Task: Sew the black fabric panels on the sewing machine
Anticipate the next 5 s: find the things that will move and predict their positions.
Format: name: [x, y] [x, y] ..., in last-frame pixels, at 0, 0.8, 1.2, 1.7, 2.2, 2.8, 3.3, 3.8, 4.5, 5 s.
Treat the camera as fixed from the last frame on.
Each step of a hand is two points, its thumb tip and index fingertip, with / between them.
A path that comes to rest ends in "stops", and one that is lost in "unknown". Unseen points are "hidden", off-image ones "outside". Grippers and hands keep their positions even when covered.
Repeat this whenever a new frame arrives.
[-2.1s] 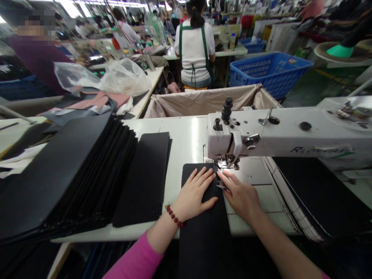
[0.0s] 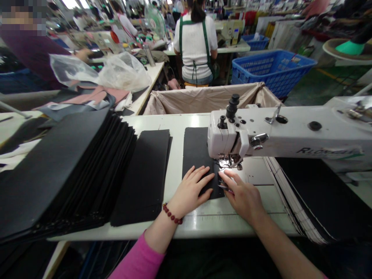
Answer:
black fabric panel: [200, 159] [199, 143] [198, 140] [199, 139] [199, 139] [199, 139] [198, 140] [194, 184] [196, 185] [184, 266]
thread snips: [224, 187] [225, 188] [225, 187] [226, 187] [225, 187] [226, 189] [227, 187] [223, 202] [219, 205] [231, 224]
left hand: [210, 190]/[216, 175] [209, 184]/[213, 169] [210, 183]/[213, 166] [211, 182]/[213, 164] [214, 179]/[215, 161] [213, 180]/[215, 163] [214, 179]/[211, 158] [203, 238]/[217, 225] [207, 243]/[215, 228] outside
right hand: [227, 187]/[221, 173] [229, 187]/[222, 173] [229, 188]/[222, 173] [229, 187]/[222, 173] [230, 188]/[222, 173] [230, 188]/[222, 173] [229, 188]/[222, 175] [229, 202]/[212, 193] [226, 204]/[212, 195] [239, 228]/[224, 209]

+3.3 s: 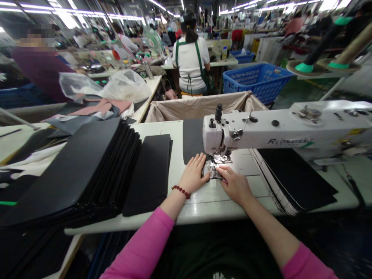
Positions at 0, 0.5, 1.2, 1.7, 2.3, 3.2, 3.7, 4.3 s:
black fabric panel: [195, 140] [193, 174] [194, 175] [185, 227] [189, 191] [191, 191] [191, 191] [214, 208]
thread snips: [221, 178] [218, 190] [215, 193] [225, 207] [268, 228] [244, 215] [252, 209] [287, 202]
left hand: [210, 173]/[207, 155] [202, 220]/[213, 207] [206, 222]/[212, 210] outside [234, 221]/[233, 211] [233, 216]/[232, 217] [232, 229]/[225, 234] [164, 218]/[167, 210]
right hand: [223, 179]/[217, 168] [223, 190]/[208, 183] [221, 192]/[208, 185] [231, 209]/[219, 195] [262, 226]/[261, 223] [243, 218]/[249, 220] [247, 213]/[250, 212] [272, 204]/[266, 201]

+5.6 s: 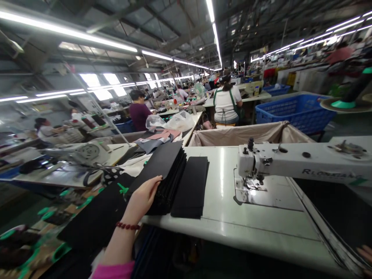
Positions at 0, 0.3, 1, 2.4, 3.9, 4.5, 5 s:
black fabric panel: [343, 217] [356, 216] [234, 230] [235, 216] [234, 193] [232, 178] [231, 170]
thread snips: hidden outside [254, 203] stops
left hand: [160, 184]/[163, 178] [166, 183]/[164, 176] [235, 219]/[241, 210] [244, 203]/[247, 191] [239, 199]/[247, 194] [238, 198]/[246, 192] [237, 197]/[244, 191]

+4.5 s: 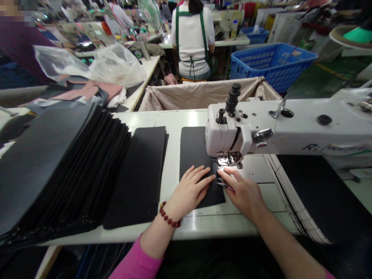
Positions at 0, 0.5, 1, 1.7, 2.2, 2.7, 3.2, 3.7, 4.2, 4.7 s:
black fabric panel: [199, 161] [197, 149] [196, 140] [196, 136] [196, 137] [196, 136] [198, 203] [193, 207] [190, 210] [192, 213]
thread snips: [223, 184] [223, 185] [224, 186] [224, 185] [225, 185] [228, 184] [228, 192] [251, 243] [285, 251] [259, 244]
left hand: [206, 186]/[217, 177] [205, 185]/[214, 176] [208, 182]/[212, 167] [212, 177]/[212, 161] [211, 177]/[213, 161] [212, 176]/[207, 156] [193, 274]/[216, 258] [148, 229]/[170, 214] [252, 239]/[255, 238] [254, 243]/[251, 245]
right hand: [228, 185]/[219, 171] [229, 185]/[219, 171] [230, 186]/[220, 172] [230, 186]/[220, 171] [229, 186]/[220, 171] [230, 185]/[223, 172] [229, 195]/[219, 181] [252, 242]/[239, 225] [280, 250]/[277, 248] [262, 251]/[264, 255]

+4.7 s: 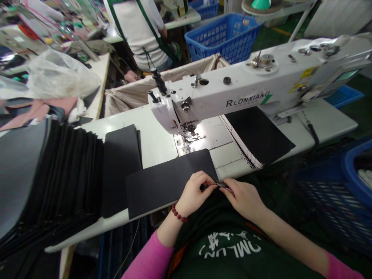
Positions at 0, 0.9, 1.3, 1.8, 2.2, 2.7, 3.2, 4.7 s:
black fabric panel: [170, 183] [188, 176] [203, 201] [111, 191] [24, 181] outside stops
black fabric panel: [260, 135] [260, 135] [260, 135] [260, 135] [234, 154] [197, 181] [175, 193] [180, 183]
thread snips: [223, 186] [241, 159] [260, 161] [233, 188] [213, 209] [190, 232] [191, 154] [191, 155]
left hand: [216, 185]/[214, 187] [112, 210]/[113, 205] [103, 212]/[113, 208] unknown
right hand: [224, 189]/[227, 191] [231, 163]/[230, 165] [244, 167]/[244, 169] unknown

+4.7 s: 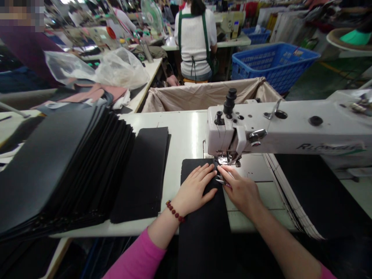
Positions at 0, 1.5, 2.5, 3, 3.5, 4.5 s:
black fabric panel: [203, 213] [203, 174] [198, 149] [197, 139] stops
left hand: [216, 190]/[219, 174] [209, 185]/[216, 175] [208, 184]/[215, 174] [214, 184]/[214, 164] unknown

